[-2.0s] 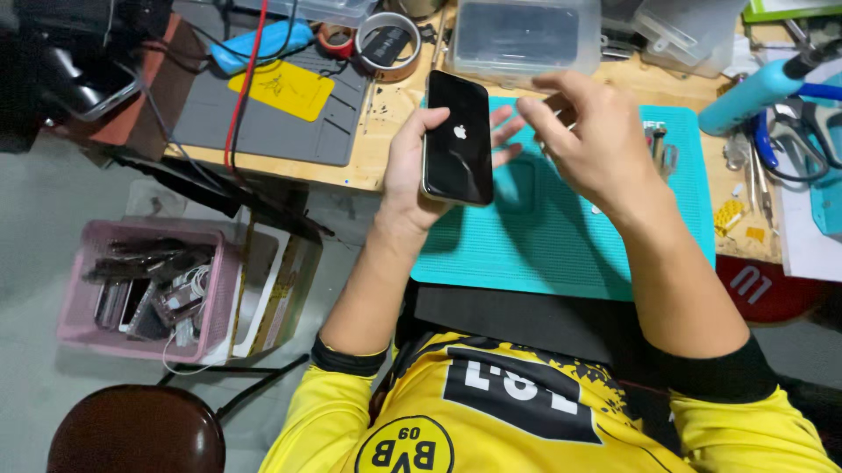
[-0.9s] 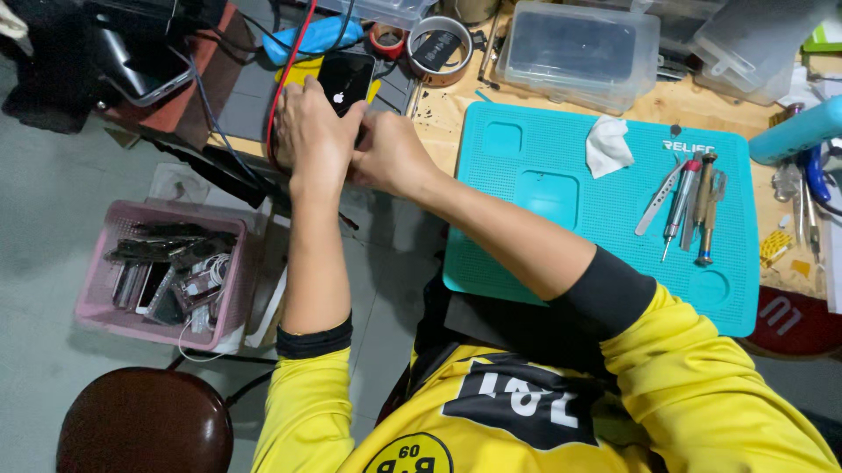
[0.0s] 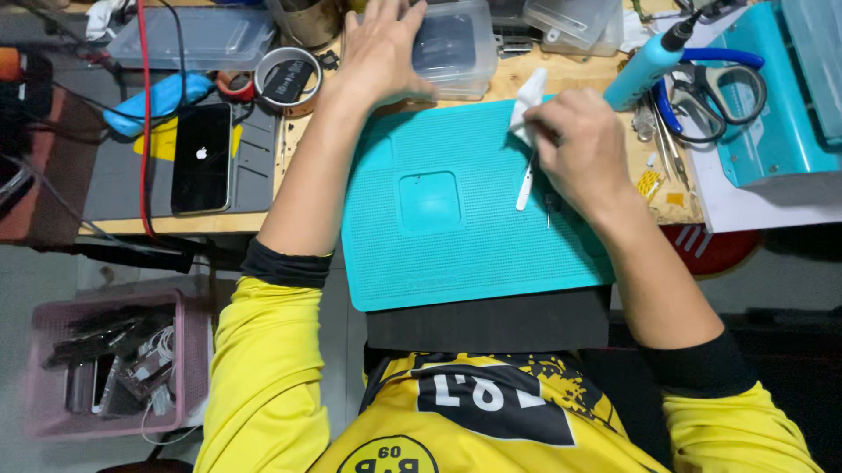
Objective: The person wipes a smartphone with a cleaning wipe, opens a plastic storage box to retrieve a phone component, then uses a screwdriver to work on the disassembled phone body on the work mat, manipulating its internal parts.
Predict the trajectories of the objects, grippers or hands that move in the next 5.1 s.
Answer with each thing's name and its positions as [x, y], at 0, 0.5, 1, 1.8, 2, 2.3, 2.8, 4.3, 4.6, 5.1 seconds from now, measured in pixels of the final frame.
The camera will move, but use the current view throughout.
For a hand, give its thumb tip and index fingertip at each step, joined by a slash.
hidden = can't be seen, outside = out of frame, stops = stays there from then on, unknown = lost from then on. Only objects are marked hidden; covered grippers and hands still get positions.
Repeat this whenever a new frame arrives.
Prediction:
white cleaning wipe: [529, 105] [575, 106] [551, 111] [540, 115] [544, 100] [536, 85] [530, 102] [540, 112] stops
clear box with dark phone: [434, 47] [445, 67] [434, 126] [418, 150] [413, 149] [413, 153] [427, 156] [454, 149] [427, 81] [391, 75]
metal tweezers: [526, 181] [525, 165] [525, 144] [509, 136] [521, 181] stops
red-capped silver screwdriver: [552, 158] [545, 147] [531, 143] [519, 140] [531, 185] stops
brass screwdriver: hidden hidden hidden hidden [531, 197] [547, 215] stops
left hand: [428, 99]/[420, 4] [441, 124]/[435, 25] [434, 180]/[425, 82] [391, 140]/[357, 95] [392, 192]/[355, 118] [390, 216]/[349, 118] [411, 209]/[397, 120] [417, 158]/[393, 102] [330, 112]/[336, 97] [375, 144]/[368, 121]
right hand: [531, 128]/[532, 121] [507, 169]/[567, 121] [526, 166]/[540, 127] [517, 148]/[538, 125] [534, 115]/[545, 108] [534, 105]/[535, 94] [537, 111]/[540, 107] [526, 142]/[500, 157] [509, 88]/[488, 103] [463, 100]/[450, 97]

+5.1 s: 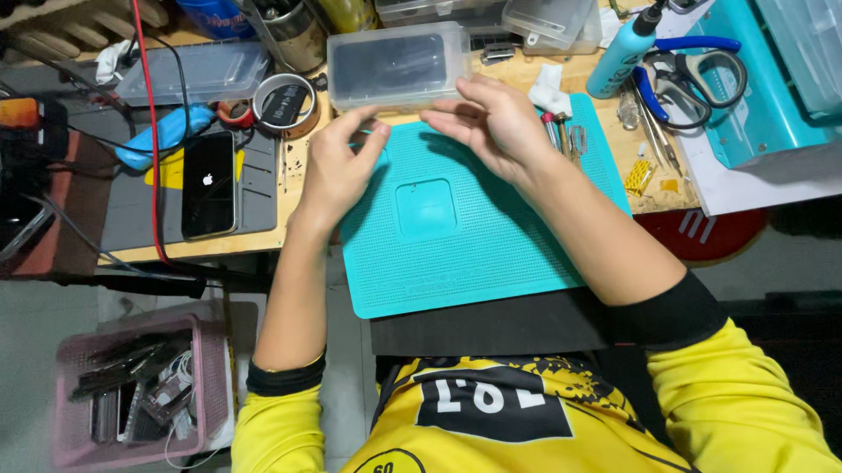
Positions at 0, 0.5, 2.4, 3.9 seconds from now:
left hand: [386, 129]/[377, 109] [512, 76]/[518, 27] [406, 10]/[408, 2] outside
right hand: [468, 80]/[455, 81] [577, 111]/[561, 109] [527, 77]/[511, 78] [544, 54]/[537, 56]

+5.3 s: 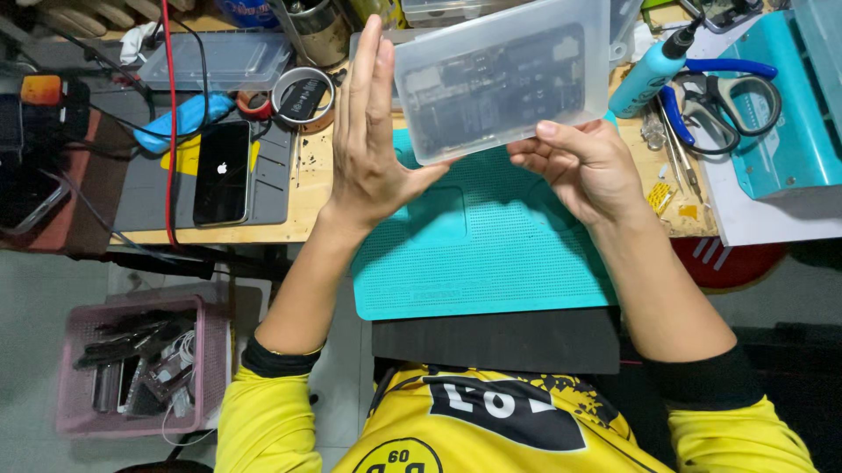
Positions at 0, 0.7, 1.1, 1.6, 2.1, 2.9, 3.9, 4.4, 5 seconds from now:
clear box with gold iPhone: [503, 79] [502, 95] [494, 84] [442, 54] [468, 60] [511, 50] outside stops
left hand: [460, 146]/[385, 52] [444, 148]/[420, 105] [422, 123]/[408, 94] [375, 67]/[369, 38] [385, 63]/[387, 47] [479, 111]/[499, 72] [452, 20]/outside [489, 16]/outside [488, 42]/outside
right hand: [548, 124]/[532, 128] [552, 138]/[533, 138] [588, 115]/[553, 90] [588, 82]/[572, 45] [595, 84]/[570, 61] [517, 115]/[503, 132] [623, 33]/[603, 40] [624, 27]/[588, 25] [601, 44]/[563, 45]

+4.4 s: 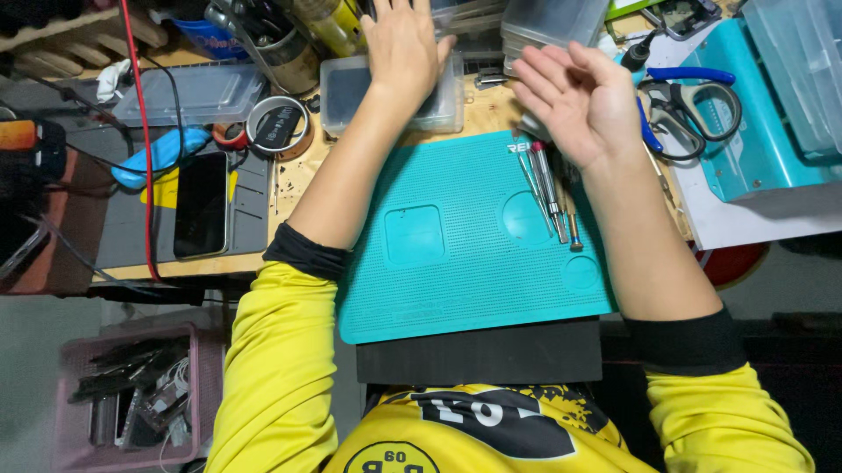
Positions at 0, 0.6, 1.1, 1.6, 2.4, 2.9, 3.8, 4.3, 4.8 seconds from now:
clear box with iridescent phone: [463, 8] [456, 22] [428, 97] [413, 132] [398, 96] [454, 90] [568, 8] stops
left hand: [451, 40]/outside [451, 65]/outside [417, 151]/[368, 68] [387, 170]/[329, 137] [345, 125]/[422, 119] [451, 142]/[406, 85] [420, 47]/outside [442, 42]/outside unknown
right hand: [577, 48]/[544, 47] [555, 67]/[521, 68] [524, 91]/[499, 85] [506, 144]/[494, 122] [455, 183]/[460, 113] [467, 165]/[453, 139] [591, 42]/[557, 50] [583, 46]/[550, 46] [561, 60]/[528, 66]

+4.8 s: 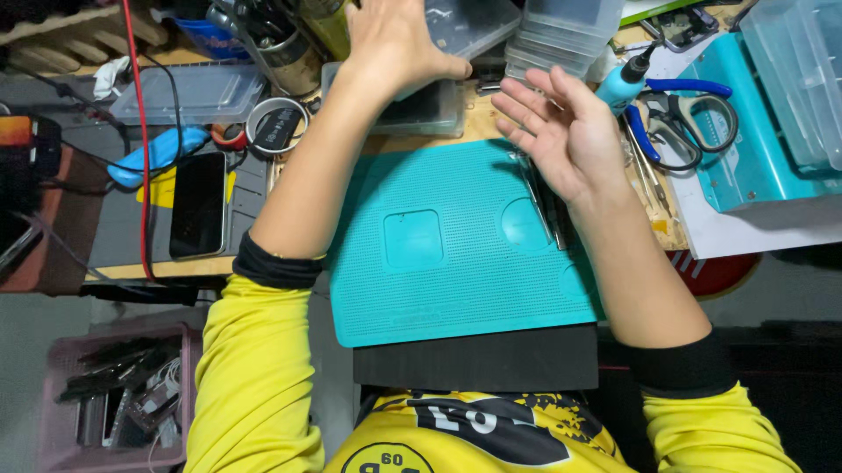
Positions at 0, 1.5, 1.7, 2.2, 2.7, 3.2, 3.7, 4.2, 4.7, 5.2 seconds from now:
clear box with phone housing: hidden [439, 126] [435, 127] [428, 165] [580, 47] [576, 23] stops
clear box with opened phone body: hidden hidden hidden hidden [441, 33] [441, 33] [460, 18] [453, 13] [421, 53] [450, 128]
yellow spray can: [329, 26] [329, 26] [329, 26] [329, 26] [329, 26] [329, 26] [329, 26] [323, 28] [300, 40] [316, 53]
right hand: [562, 72]/[529, 76] [540, 136]/[524, 113] [536, 138]/[521, 116] [521, 155]/[506, 160] [611, 73]/[591, 81] [571, 69]/[549, 66] [546, 106]/[530, 93] [536, 118]/[519, 106] [522, 111]/[509, 101] [521, 134]/[503, 137]

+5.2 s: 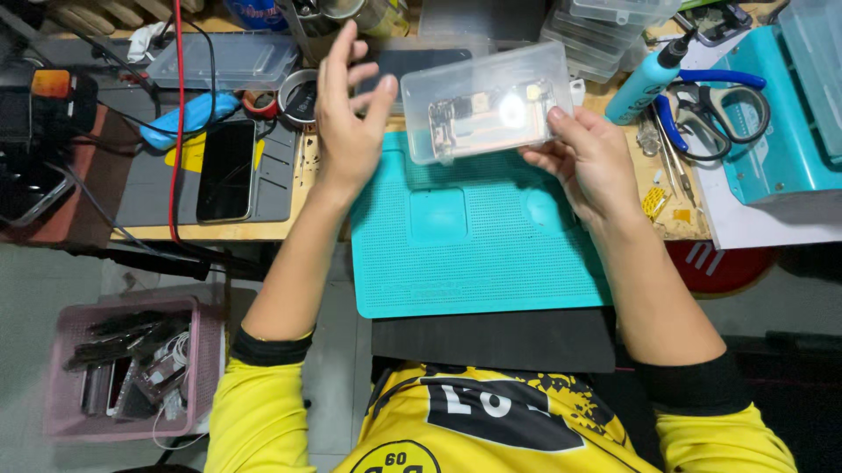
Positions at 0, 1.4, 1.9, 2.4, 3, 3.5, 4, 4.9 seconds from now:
clear box with opened phone body: [487, 102] [475, 152] [475, 163] [476, 171] [475, 179] [475, 179] [473, 179] [473, 197]
clear box with bubble wrap: [480, 18] [480, 18] [480, 18] [480, 18] [480, 18] [497, 11] [474, 21] [482, 114]
yellow spray can: [368, 13] hidden hidden [380, 12] outside [367, 11] stops
right hand: [557, 112]/[538, 115] [548, 154]/[548, 109] [543, 161]/[537, 133] [523, 176]/[545, 141] [521, 175]/[550, 163] [517, 171]/[547, 155] [521, 166]/[550, 147] [581, 109]/[545, 89]

